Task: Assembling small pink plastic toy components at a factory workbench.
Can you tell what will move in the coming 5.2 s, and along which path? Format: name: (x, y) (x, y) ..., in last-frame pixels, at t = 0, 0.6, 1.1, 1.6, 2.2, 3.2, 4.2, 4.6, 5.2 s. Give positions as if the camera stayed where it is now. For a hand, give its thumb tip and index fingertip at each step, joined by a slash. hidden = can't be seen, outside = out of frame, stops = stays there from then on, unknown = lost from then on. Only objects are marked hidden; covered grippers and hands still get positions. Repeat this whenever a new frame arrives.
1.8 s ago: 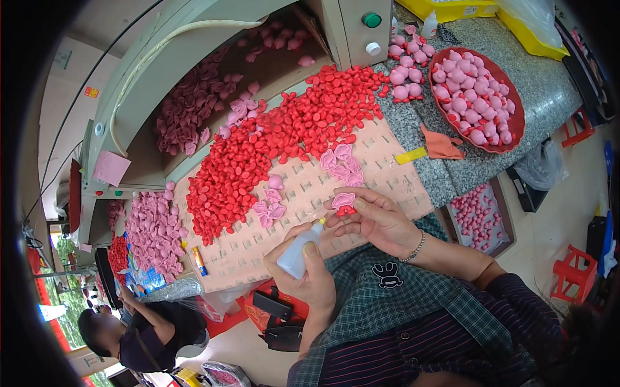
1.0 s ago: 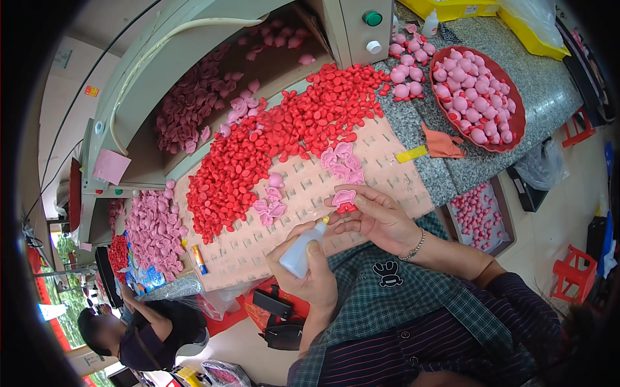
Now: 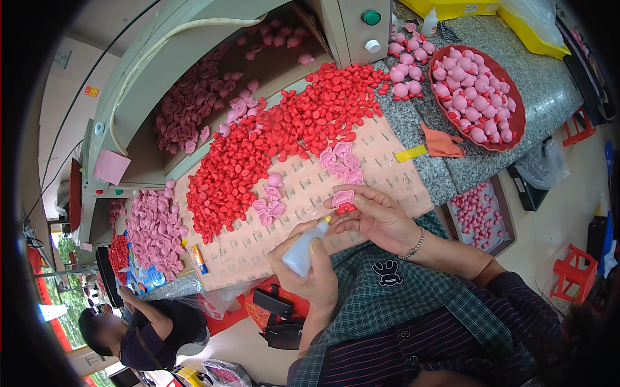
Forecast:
translucent glue bottle with yellow tip: (304, 250) (305, 245) (306, 243) (307, 244) (308, 245) (312, 249) (311, 246) (311, 250) (317, 250)
left hand: (316, 237)/(297, 237) (311, 238)/(299, 231) (314, 234)/(300, 230) (314, 237)/(300, 231) (317, 236)/(303, 233) (324, 240)/(305, 237) (322, 236)/(304, 233) (322, 241)/(301, 238) (331, 241)/(307, 239)
right hand: (359, 197)/(337, 190) (355, 201)/(333, 191) (355, 202)/(332, 192) (356, 201)/(335, 189) (356, 201)/(336, 188) (359, 200)/(339, 185) (357, 202)/(338, 187) (361, 193)/(341, 176) (362, 192)/(343, 175)

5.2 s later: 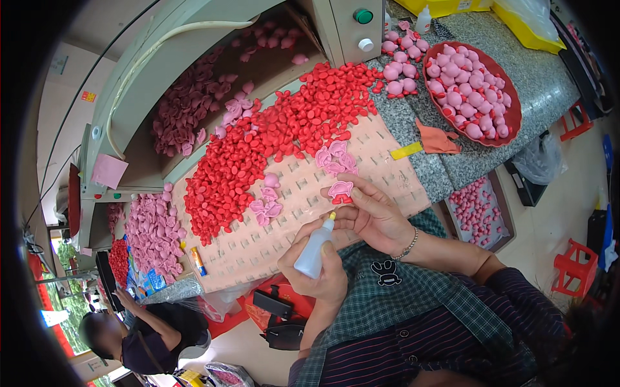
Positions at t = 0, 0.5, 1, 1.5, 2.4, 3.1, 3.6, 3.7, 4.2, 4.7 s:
translucent glue bottle with yellow tip: (314, 250) (316, 249) (315, 250) (316, 250) (302, 204) (313, 192) stops
pink toy half with red feet: (341, 192) hidden hidden hidden (369, 180) (369, 182) (361, 191) (361, 194) (353, 208) (341, 221)
rounded pink toy shell half: (271, 180) (271, 180) (271, 180) (271, 180) (271, 180) (271, 180) (281, 186) (283, 188) (293, 195) (302, 215)
left hand: (328, 240)/(304, 239) (330, 239)/(305, 239) (332, 239)/(305, 239) (334, 239)/(307, 239) (318, 202)/(295, 190) (285, 196)/(264, 186) (274, 193)/(271, 178) (275, 193)/(275, 177) (293, 209)/(285, 191) (305, 225)/(297, 205)

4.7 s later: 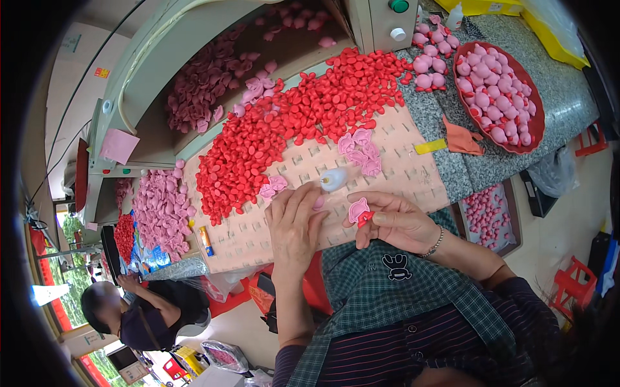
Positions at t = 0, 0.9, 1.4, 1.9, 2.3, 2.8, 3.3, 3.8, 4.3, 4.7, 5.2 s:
pink toy half with red feet: (359, 212) (355, 223) (355, 222) (355, 225) (353, 225) (353, 218) (347, 222) (350, 226) (363, 223) (367, 234) (353, 240)
rounded pink toy shell half: (319, 202) (349, 223) (348, 225) (347, 224) (345, 224) (347, 217) (347, 218) (347, 220) (363, 215) (366, 230) (352, 235)
left hand: (320, 212)/(315, 191) (351, 234)/(348, 212) (348, 236)/(350, 215) (346, 236)/(348, 218) (345, 238)/(344, 217) (352, 228)/(350, 204) (347, 218)/(345, 205) (357, 224)/(346, 207) (363, 237)/(340, 223) (362, 239)/(352, 236) (346, 244)/(338, 241)
right hand: (379, 212)/(351, 197) (363, 219)/(343, 206) (359, 224)/(340, 208) (360, 224)/(340, 211) unknown

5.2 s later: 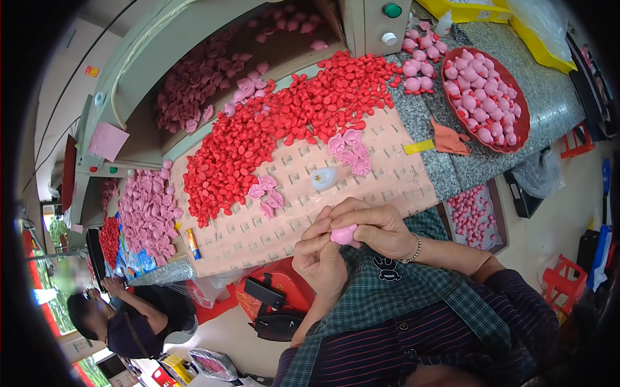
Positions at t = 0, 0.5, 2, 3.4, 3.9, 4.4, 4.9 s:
pink toy half with red feet: (344, 238) (350, 232) (361, 216) (333, 232) (341, 218) (350, 211) (346, 223)
rounded pink toy shell half: (343, 233) (348, 228) (355, 210) (341, 233) (346, 219) (349, 217) (344, 226)
left hand: (337, 242)/(329, 240) (340, 236)/(333, 232) (354, 227)/(346, 209) (328, 239)/(327, 226) (338, 230)/(330, 220) (352, 224)/(340, 220) (344, 236)/(332, 229)
right hand: (355, 235)/(335, 226) (360, 229)/(344, 224) (367, 195)/(353, 204) (340, 240)/(336, 222) (347, 229)/(340, 210) (358, 216)/(343, 203) (353, 228)/(339, 212)

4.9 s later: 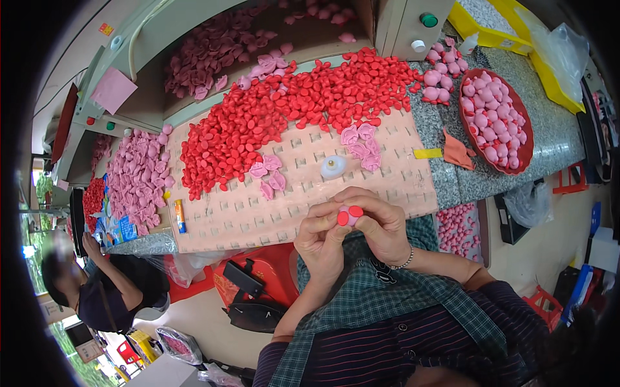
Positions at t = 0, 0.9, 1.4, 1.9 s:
pink toy half with red feet: (351, 215) (361, 223) (365, 223) (361, 232)
left hand: (346, 228)/(335, 219) (375, 242)/(352, 199) (371, 248)/(354, 198) (360, 253)/(352, 202)
right hand: (357, 221)/(345, 202) (358, 231)/(357, 209) (360, 233)/(361, 213) (358, 236)/(357, 223)

